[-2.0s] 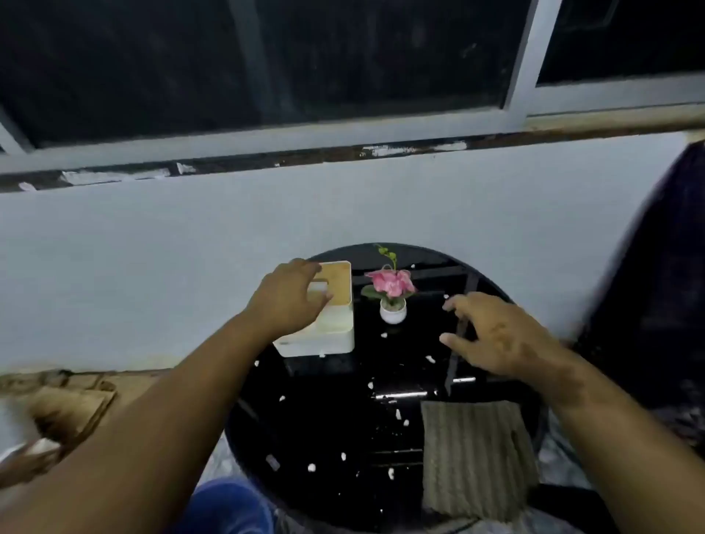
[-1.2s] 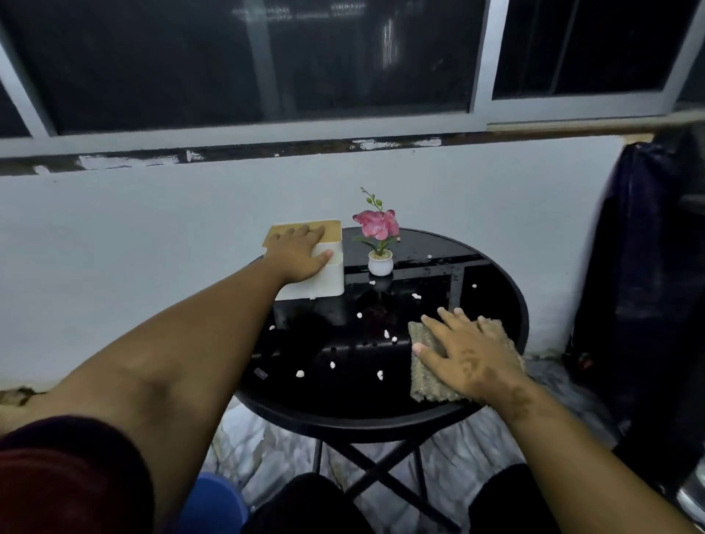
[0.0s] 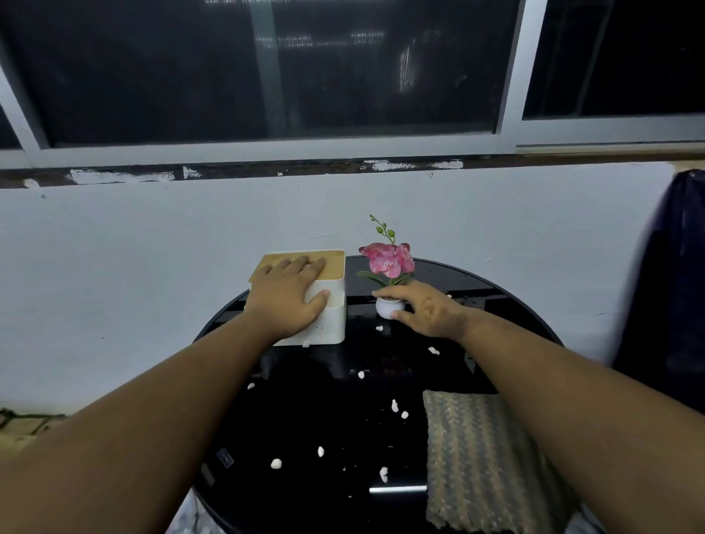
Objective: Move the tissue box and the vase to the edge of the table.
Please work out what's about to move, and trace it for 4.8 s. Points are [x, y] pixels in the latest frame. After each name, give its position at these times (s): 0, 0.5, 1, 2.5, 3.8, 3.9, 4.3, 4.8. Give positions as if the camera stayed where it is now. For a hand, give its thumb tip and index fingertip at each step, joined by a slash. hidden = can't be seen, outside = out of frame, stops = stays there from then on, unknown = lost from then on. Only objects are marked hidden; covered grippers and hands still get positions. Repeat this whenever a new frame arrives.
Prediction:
white tissue box with wooden lid: [308, 298] [308, 298] [308, 298] [308, 298] [300, 297] [301, 296] [332, 261] [354, 249]
small white vase with pink orchid: [389, 302] [392, 300] [429, 263] [415, 255] stops
left hand: [324, 291]/[320, 258] [325, 291]/[322, 258] [331, 275]/[325, 264] [331, 273]/[328, 263] [286, 320]/[267, 265] [289, 319]/[268, 264] [325, 279]/[302, 234] [348, 262]/[329, 223]
right hand: [393, 316]/[375, 296] [392, 308]/[376, 290] [429, 271]/[418, 253] [417, 262]/[407, 248] [305, 319]/[334, 259] [305, 317]/[335, 257] [342, 277]/[361, 225] [363, 262]/[381, 221]

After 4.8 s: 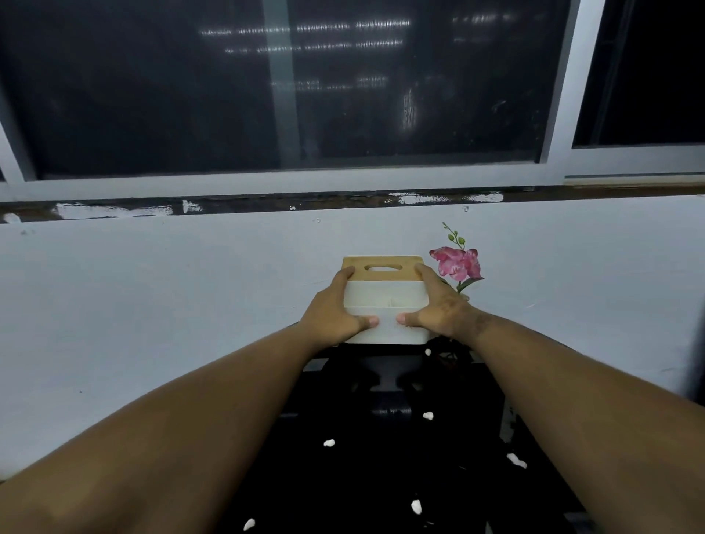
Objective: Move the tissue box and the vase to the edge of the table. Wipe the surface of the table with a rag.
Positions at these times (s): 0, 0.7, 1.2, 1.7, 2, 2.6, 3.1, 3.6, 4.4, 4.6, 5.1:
gray-beige ribbed rag: outside outside outside outside [578, 533] [576, 491] [576, 494] [566, 501] [498, 505] outside [527, 409]
left hand: [379, 317]/[353, 266] [383, 313]/[356, 268] [382, 316]/[349, 260] [361, 478]/[355, 431] outside/[375, 497] outside/[388, 498] outside/[388, 501] outside/[395, 498] outside/[394, 475] outside/[395, 464] [385, 500]/[374, 418]
right hand: [397, 317]/[417, 265] [400, 313]/[413, 264] [405, 314]/[417, 263] [553, 532]/[544, 468] outside outside/[549, 479] outside/[546, 481] outside/[532, 462] outside/[460, 476] outside/[557, 507] [503, 444]/[507, 382]

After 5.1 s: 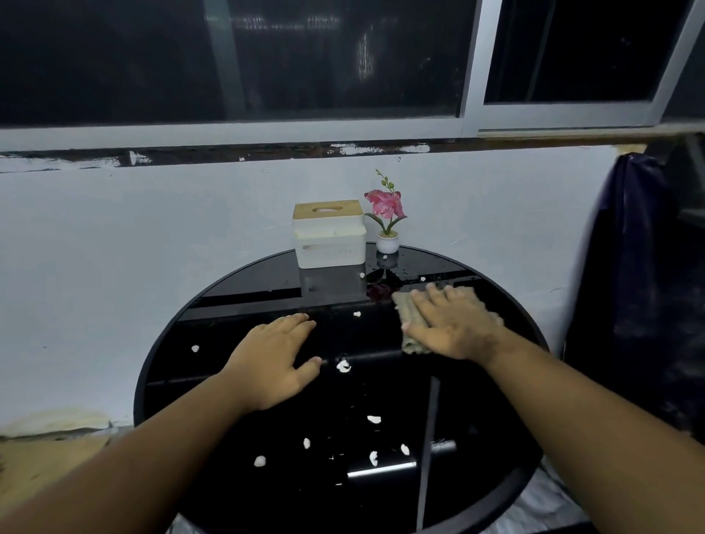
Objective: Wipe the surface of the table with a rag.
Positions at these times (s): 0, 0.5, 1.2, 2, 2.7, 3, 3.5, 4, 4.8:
gray-beige ribbed rag: [443, 319] [489, 333] [377, 333] [416, 268] [409, 306] [367, 290] [363, 308] [285, 313] [258, 299]
left hand: [320, 357]/[316, 317] [290, 324]/[287, 297] [293, 331]/[291, 306] [299, 335]/[300, 302] [297, 335]/[289, 303] [295, 348]/[287, 311] [242, 346]/[237, 325] [213, 361]/[202, 340] [203, 368]/[190, 352]
right hand: [403, 322]/[415, 287] [461, 334]/[469, 297] [353, 339]/[343, 305] [394, 257]/[399, 248] [394, 303]/[383, 283] [349, 287]/[347, 269] [350, 305]/[340, 287] [265, 314]/[263, 289] [239, 296]/[253, 274]

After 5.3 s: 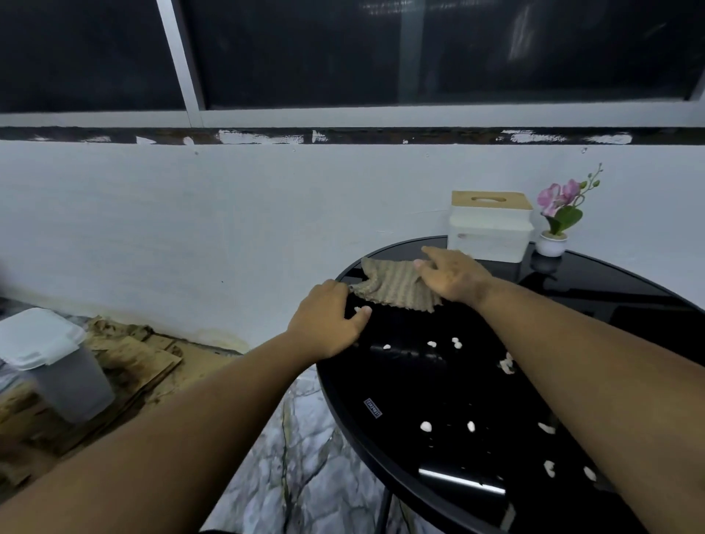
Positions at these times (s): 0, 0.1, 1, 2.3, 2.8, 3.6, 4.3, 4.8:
small white vase with pink orchid: [552, 240] [552, 240] [552, 240] [552, 240] [552, 240] [559, 231] [585, 226] [560, 194]
gray-beige ribbed rag: [397, 284] [401, 284] [407, 282] [624, 335] [616, 312] [662, 328] [653, 324] [608, 281]
left hand: [367, 308]/[347, 304] [372, 286]/[357, 285] [394, 280]/[376, 279] [486, 306]/[473, 282] [509, 311]/[504, 282] [581, 260]/[574, 236] [579, 244]/[595, 226] [557, 207]/[584, 189]
right hand: [415, 261]/[425, 250] [440, 270]/[448, 260] [439, 269]/[443, 250] [615, 330]/[610, 303] [592, 299]/[592, 278] [615, 328]/[605, 290] [610, 323]/[604, 290] [585, 274]/[592, 256]

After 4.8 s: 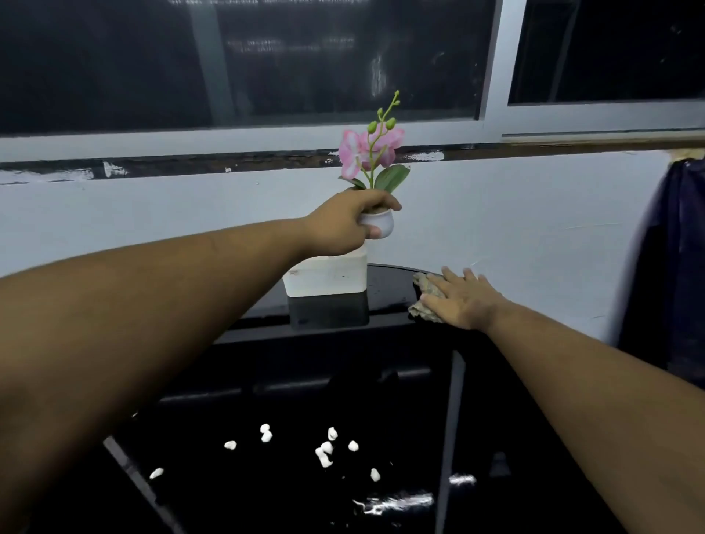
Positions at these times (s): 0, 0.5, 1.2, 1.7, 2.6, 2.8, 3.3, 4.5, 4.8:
white tissue box with wooden lid: [326, 272] [326, 272] [326, 272] [326, 272] [326, 272] [326, 272] [323, 256] [291, 221] [285, 217]
small white vase with pink orchid: [376, 216] [365, 219] [370, 230] [392, 256] [418, 273] stops
gray-beige ribbed rag: [443, 298] [395, 283] [400, 350] [491, 376] [481, 360] [479, 356] [399, 349] [352, 311] [344, 284]
left hand: [374, 230]/[395, 208] [362, 234]/[384, 210] [366, 248]/[392, 219] [385, 274]/[410, 250] [404, 286]/[426, 265] [370, 280]/[383, 258] [327, 278]/[338, 240] [297, 240]/[308, 196] [291, 238]/[305, 195]
right hand: [422, 295]/[429, 273] [375, 272]/[371, 262] [378, 350]/[362, 318] [463, 380]/[448, 333] [451, 359]/[442, 317] [447, 358]/[440, 317] [361, 351]/[360, 311] [322, 315]/[331, 285] [318, 282]/[328, 263]

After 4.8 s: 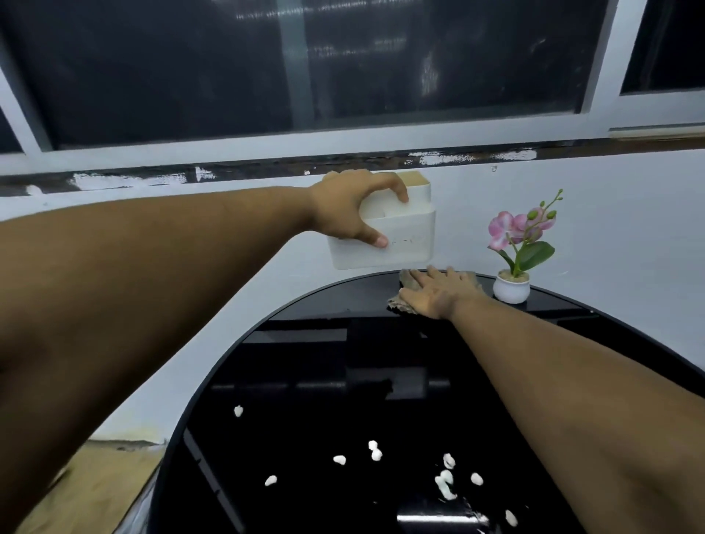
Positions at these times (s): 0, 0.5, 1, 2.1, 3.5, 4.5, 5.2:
white tissue box with wooden lid: [383, 221] [383, 211] [399, 205] [385, 213] [423, 271] stops
gray-beige ribbed rag: [426, 292] [299, 351] [431, 292] [417, 292] [601, 356] [442, 362] [371, 359]
left hand: [387, 242]/[401, 198] [390, 229]/[400, 185] [406, 222]/[417, 179] [389, 232]/[401, 188] [442, 306]/[448, 278] [284, 485]/[300, 419] outside/[277, 459]
right hand: [401, 288]/[407, 269] [274, 362]/[265, 328] [411, 288]/[413, 271] [396, 288]/[399, 269] [578, 353]/[575, 317] [411, 366]/[417, 324] [339, 364]/[347, 326]

